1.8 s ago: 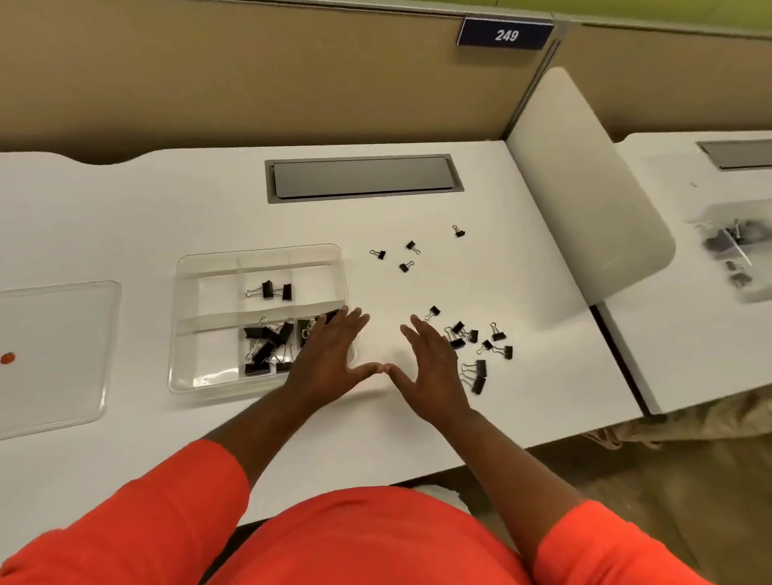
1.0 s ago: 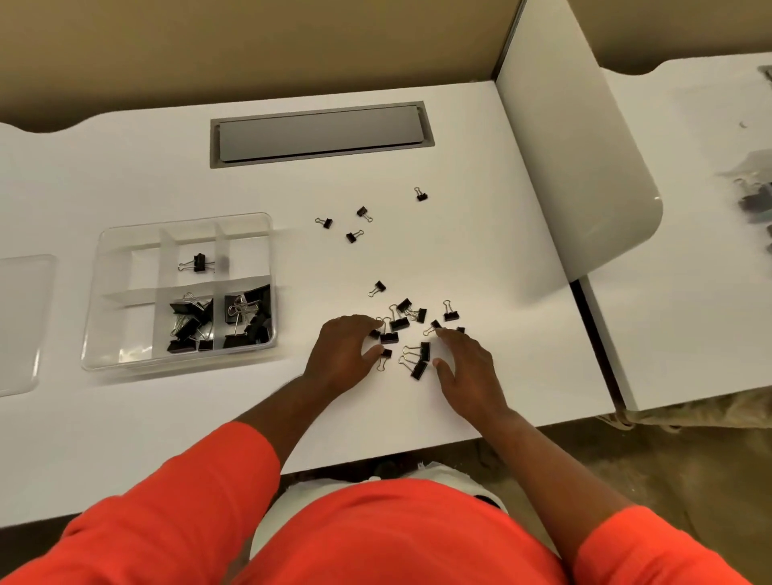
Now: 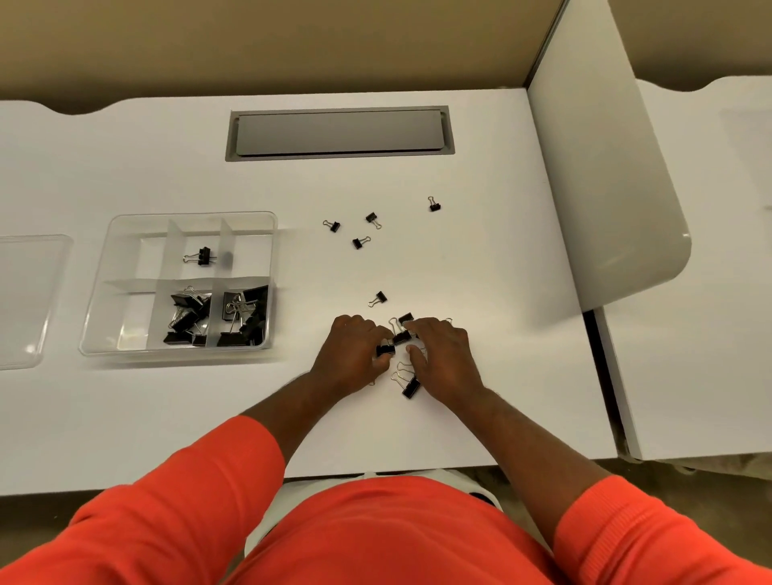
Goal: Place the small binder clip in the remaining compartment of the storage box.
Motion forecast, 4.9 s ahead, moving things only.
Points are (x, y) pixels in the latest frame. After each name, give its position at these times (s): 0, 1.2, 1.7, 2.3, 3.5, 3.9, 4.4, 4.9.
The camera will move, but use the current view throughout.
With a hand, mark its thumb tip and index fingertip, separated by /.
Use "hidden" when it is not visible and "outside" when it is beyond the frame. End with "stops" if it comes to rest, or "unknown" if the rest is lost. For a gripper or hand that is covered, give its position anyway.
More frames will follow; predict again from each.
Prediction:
black binder clip: (385, 349) (222, 290) (163, 249) hidden hidden hidden hidden hidden
black binder clip: (402, 338) (285, 296) (209, 258) (191, 256) hidden hidden hidden hidden
black binder clip: (411, 388) (411, 388) (411, 388) (411, 388) (411, 388) (411, 388) (401, 384) (386, 372)
left hand: (385, 354)/(387, 340) (227, 297)/(225, 273) (168, 263)/(160, 235) (156, 275)/(149, 241) (342, 380)/(342, 343) (407, 402)/(407, 374) (397, 401)/(403, 385) (399, 395)/(408, 383)
right hand: (415, 350)/(408, 325) (274, 304)/(273, 278) (191, 265)/(190, 241) (160, 265)/(166, 232) (377, 387)/(391, 346) (439, 389)/(424, 361) (424, 392)/(420, 377) (424, 390)/(417, 369)

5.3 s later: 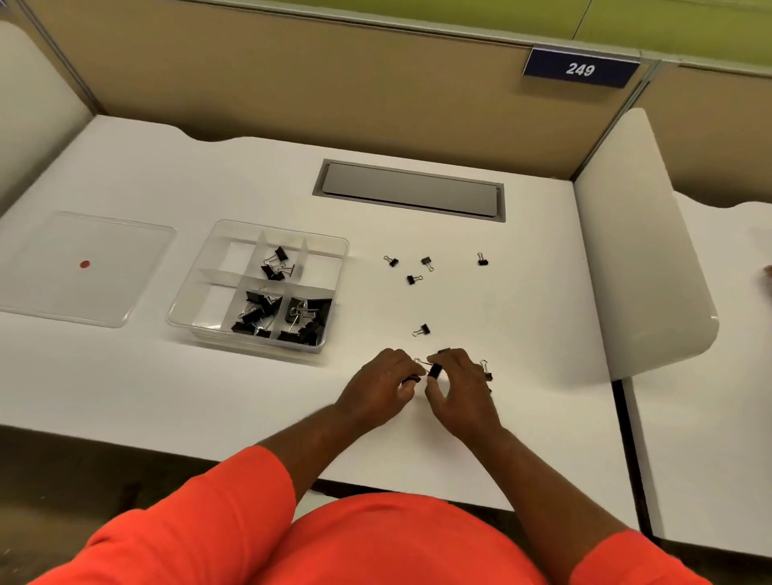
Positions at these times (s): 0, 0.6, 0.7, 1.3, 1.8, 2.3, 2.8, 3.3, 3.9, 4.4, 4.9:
black binder clip: (413, 379) (283, 283) (273, 270) hidden hidden hidden hidden hidden hidden hidden hidden
black binder clip: (434, 370) (340, 301) (328, 295) (289, 270) (291, 269) (291, 269) (291, 269) hidden hidden hidden hidden
black binder clip: (406, 368) (406, 368) (406, 368) (406, 368) (406, 368) (406, 368) (406, 368) (406, 368) (400, 359) (382, 340) (328, 281)
black binder clip: (443, 352) (443, 352) (443, 352) (443, 352) (443, 352) (443, 352) (443, 352) (443, 352) (443, 353) (434, 354) (377, 314)
left hand: (408, 379)/(417, 370) (278, 282)/(286, 272) (269, 272)/(276, 261) (256, 270)/(251, 239) (249, 277)/(243, 239) (294, 319)/(289, 273) (376, 352)/(372, 318) (419, 374)/(407, 356) (410, 363)/(406, 342) (391, 342)/(385, 322) (333, 280)/(329, 259)
right hand: (430, 379)/(427, 360) (330, 304)/(324, 286) (318, 299)/(314, 279) (269, 265)/(274, 251) (257, 280)/(285, 250) (294, 318)/(328, 291) (402, 357)/(424, 331) (449, 377)/(462, 349) (440, 363)/(445, 344) (435, 354)/(428, 343) (364, 314)/(362, 295)

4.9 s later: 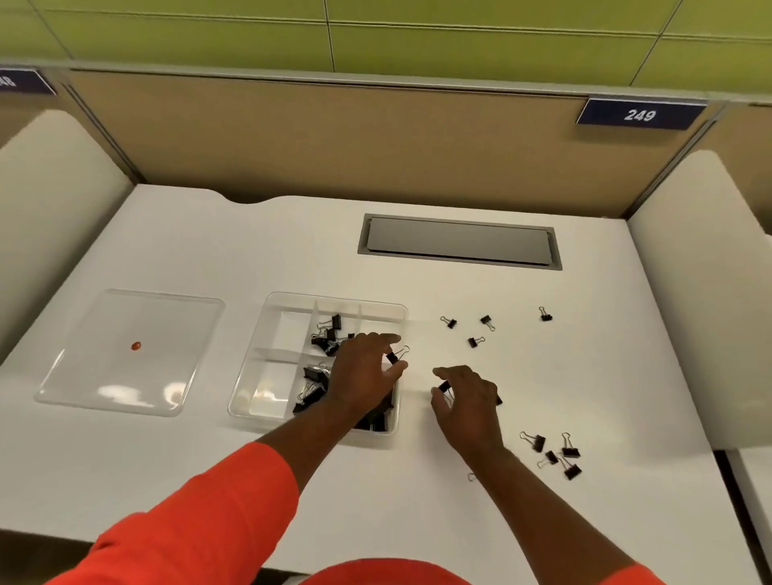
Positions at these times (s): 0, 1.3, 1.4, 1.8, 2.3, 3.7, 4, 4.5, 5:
black binder clip: (393, 357) hidden hidden (369, 348) stops
black binder clip: (445, 387) (382, 352) stops
black binder clip: (538, 443) (538, 443) (538, 443) (538, 443) (538, 443) (531, 426) (527, 422) (501, 408) (471, 391)
black binder clip: (571, 451) (571, 451) (571, 451) (571, 451) (571, 451) (572, 450) (575, 447) (575, 441) (513, 404)
left hand: (405, 362)/(397, 338) (377, 384)/(368, 340) (390, 402)/(381, 353) (445, 459)/(438, 409) (489, 480)/(479, 440) (537, 428)/(537, 417) (531, 424)/(533, 411) (515, 423)/(520, 422) (469, 402)/(484, 391)
right hand: (437, 395)/(435, 375) (385, 387)/(410, 356) (396, 404)/(423, 372) (465, 465)/(491, 430) (537, 493)/(560, 460) (572, 449)/(571, 440) (576, 448)/(573, 437) (576, 447)/(569, 432) (510, 411)/(509, 395)

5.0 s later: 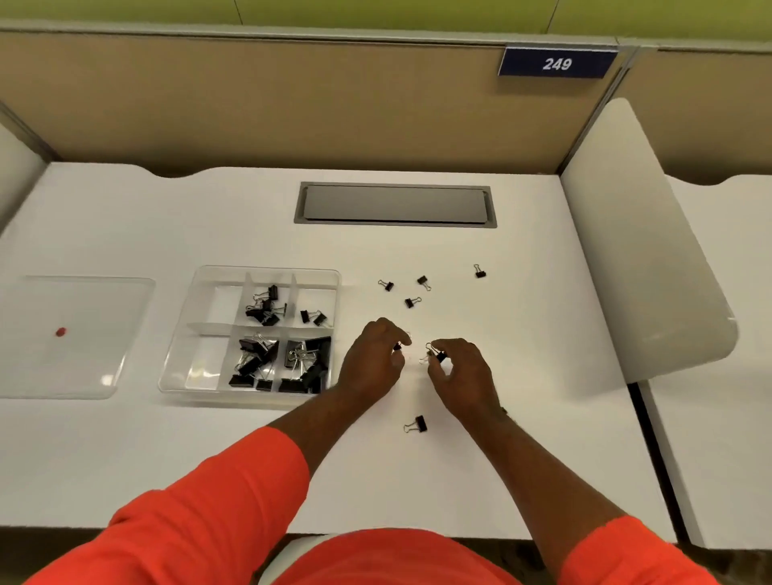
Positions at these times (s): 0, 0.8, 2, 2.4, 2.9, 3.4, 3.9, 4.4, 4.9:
black binder clip: (439, 355) (328, 318) hidden hidden hidden hidden hidden hidden hidden
black binder clip: (420, 423) (420, 423) (420, 423) (420, 423) (420, 423) (419, 415) (396, 385) (329, 336) (306, 310)
black binder clip: (496, 411) (496, 411) (496, 411) (496, 411) (496, 411) (497, 411) (450, 378) (365, 337) (334, 310)
left hand: (393, 356)/(406, 344) (294, 315)/(288, 280) (353, 387)/(346, 332) (399, 429)/(390, 373) (425, 440)/(412, 409) (425, 429)/(417, 409) (402, 396)/(394, 376) (335, 344)/(328, 325) (306, 317)/(293, 283)
right hand: (434, 361)/(433, 346) (318, 323)/(317, 308) (369, 395)/(402, 355) (442, 425)/(468, 387) (491, 434)/(505, 405) (497, 421)/(494, 406) (445, 388)/(444, 369) (361, 347)/(361, 328) (328, 316)/(329, 298)

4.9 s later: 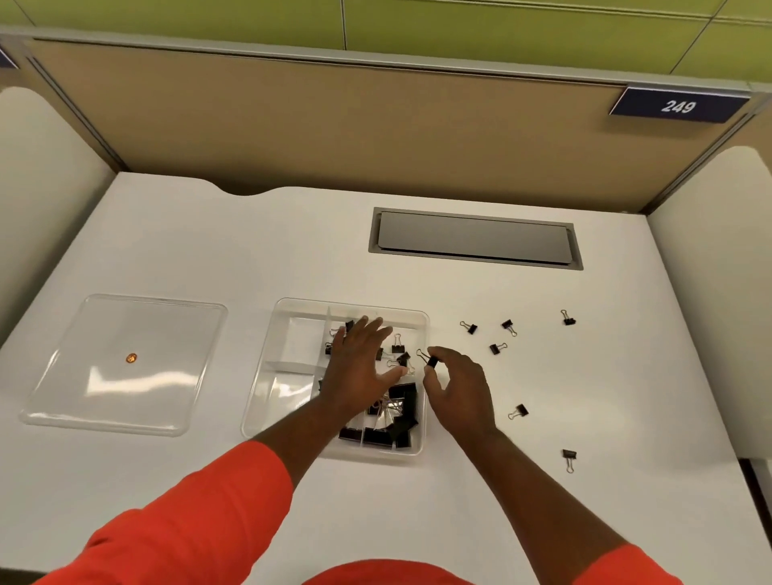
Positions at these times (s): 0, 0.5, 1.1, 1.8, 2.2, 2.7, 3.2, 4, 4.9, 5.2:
small black binder clip: (521, 410) (521, 410) (521, 410) (521, 410) (521, 410) (521, 412) (514, 416) (312, 397) (284, 404) (284, 404)
small black binder clip: (568, 455) (568, 455) (568, 455) (568, 455) (568, 455) (563, 456) (542, 424) (369, 396) (293, 404) (293, 404)
left hand: (404, 368)/(388, 329) (399, 379)/(380, 329) (437, 441)/(423, 377) (526, 458)/(516, 411) (535, 439)/(516, 400) (534, 420)/(523, 412) (531, 427)/(517, 416) (305, 413)/(301, 396) (272, 434)/(262, 367) (304, 435)/(293, 361)
right hand: (429, 369)/(430, 350) (404, 372)/(429, 328) (442, 430)/(475, 388) (558, 470)/(575, 441) (572, 468)/(575, 445) (572, 463)/(564, 456) (545, 436)/(543, 415) (351, 411)/(355, 391) (278, 422)/(307, 370) (310, 424)/(351, 371)

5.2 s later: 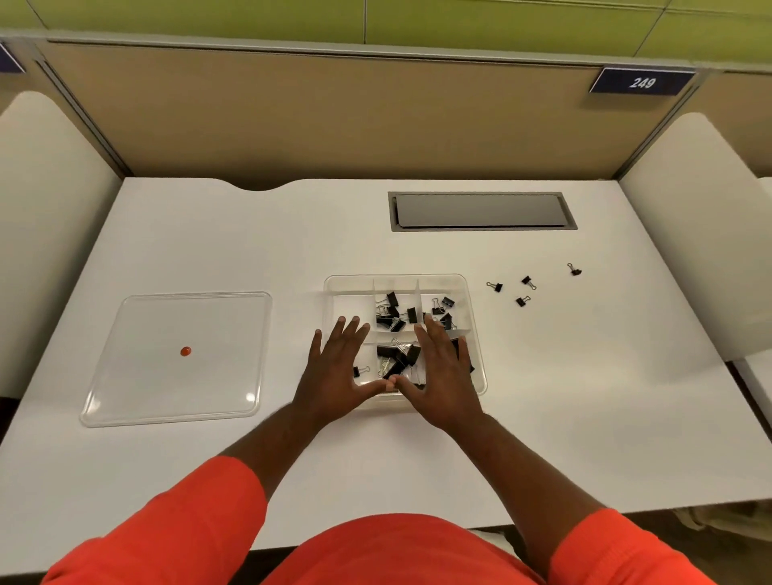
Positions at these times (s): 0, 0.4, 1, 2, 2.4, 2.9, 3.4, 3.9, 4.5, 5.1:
small black binder clip: (497, 287) (497, 287) (497, 287) (504, 297) (517, 308) (482, 324) (379, 351) hidden hidden hidden
small black binder clip: (521, 302) (521, 302) (521, 302) (525, 314) (535, 320) (498, 324) (422, 337) (369, 354) hidden hidden
left hand: (394, 381)/(367, 322) (475, 354)/(446, 298) (525, 315)/(512, 279) (516, 302)/(504, 296) (528, 310)/(518, 306) (495, 329)/(486, 322) (388, 360)/(377, 352) (350, 380)/(328, 339) (362, 380)/(335, 327) (470, 342)/(442, 289)
right hand: (396, 372)/(423, 322) (476, 353)/(499, 310) (530, 328)/(538, 297) (530, 319)/(527, 310) (541, 325)/(536, 316) (501, 333)/(498, 318) (421, 346)/(417, 331) (368, 361)/(365, 345) (369, 380)/(379, 327) (477, 343)/(501, 299)

